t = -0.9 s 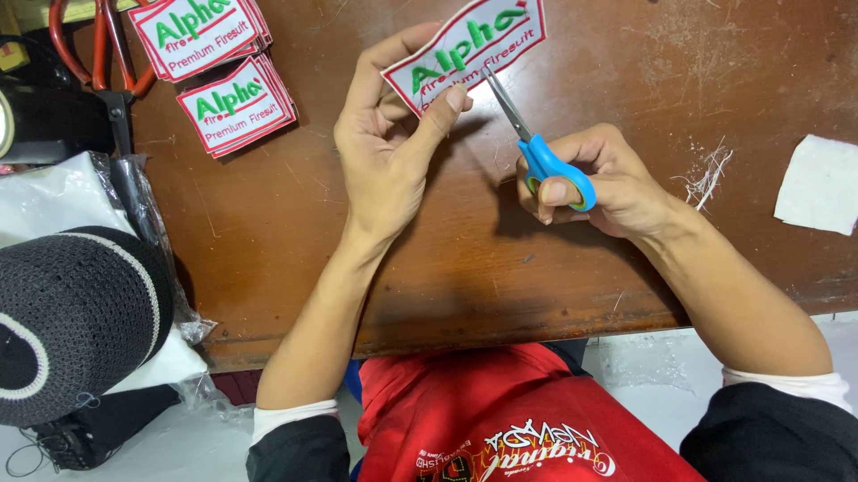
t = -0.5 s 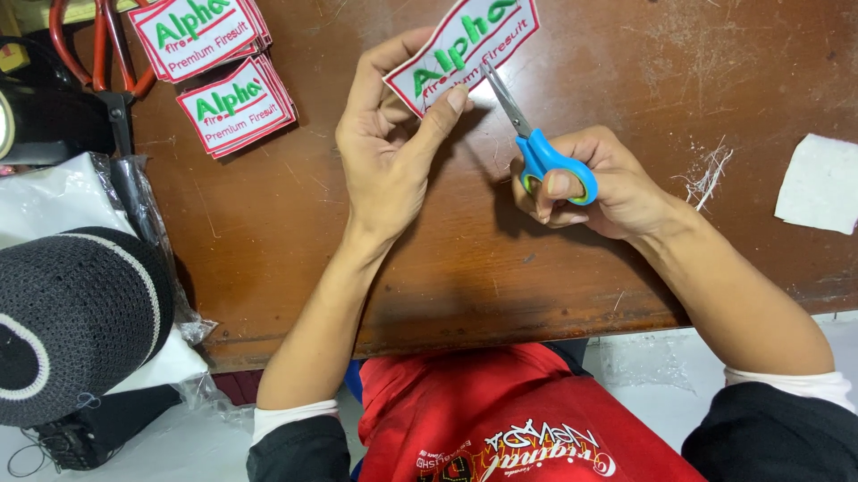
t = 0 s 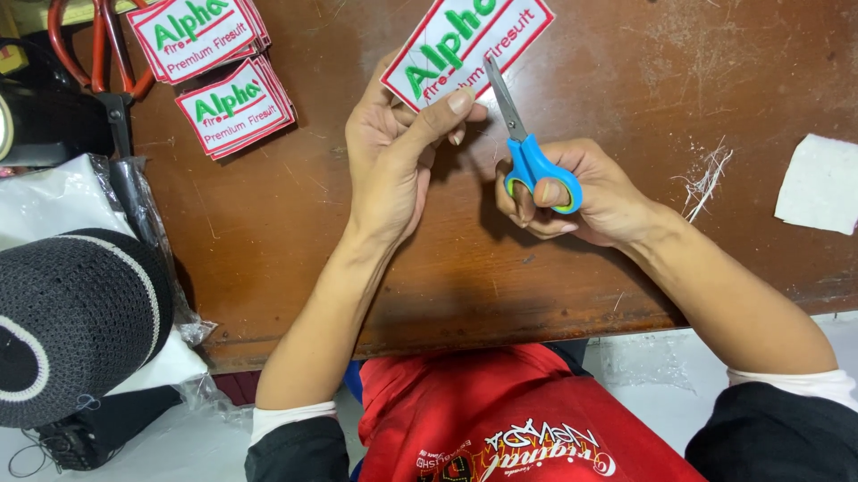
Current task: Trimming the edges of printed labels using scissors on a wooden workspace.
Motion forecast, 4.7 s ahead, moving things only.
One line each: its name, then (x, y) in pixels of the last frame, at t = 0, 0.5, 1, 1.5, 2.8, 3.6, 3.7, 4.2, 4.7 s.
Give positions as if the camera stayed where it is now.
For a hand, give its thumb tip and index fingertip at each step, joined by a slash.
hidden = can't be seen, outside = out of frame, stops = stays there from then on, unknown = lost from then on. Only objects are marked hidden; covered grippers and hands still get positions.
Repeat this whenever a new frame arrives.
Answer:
white Alpha label with red border: (466, 44) (473, 52) (526, 99) (527, 108) (500, 86) (459, 67) (462, 68) (475, 83) (471, 70)
small blue-handled scissors: (523, 145) (569, 109) (594, 71) (576, 118) (588, 107) (524, 167) (518, 160) (517, 153) (515, 153)
left hand: (465, 103)/(437, 56) (470, 99)/(440, 46) (504, 129)/(502, 87) (527, 139)/(520, 125) (492, 113)/(489, 101) (454, 93)/(455, 90) (456, 93)/(456, 90) (456, 103)/(460, 99) (453, 99)/(454, 94)
right hand: (543, 194)/(524, 215) (535, 171)/(548, 157) (547, 115)/(595, 126) (573, 136)/(605, 152) (534, 155)/(583, 158) (525, 228)/(571, 223) (519, 213)/(556, 222) (517, 199)/(540, 213) (514, 205)/(555, 215)

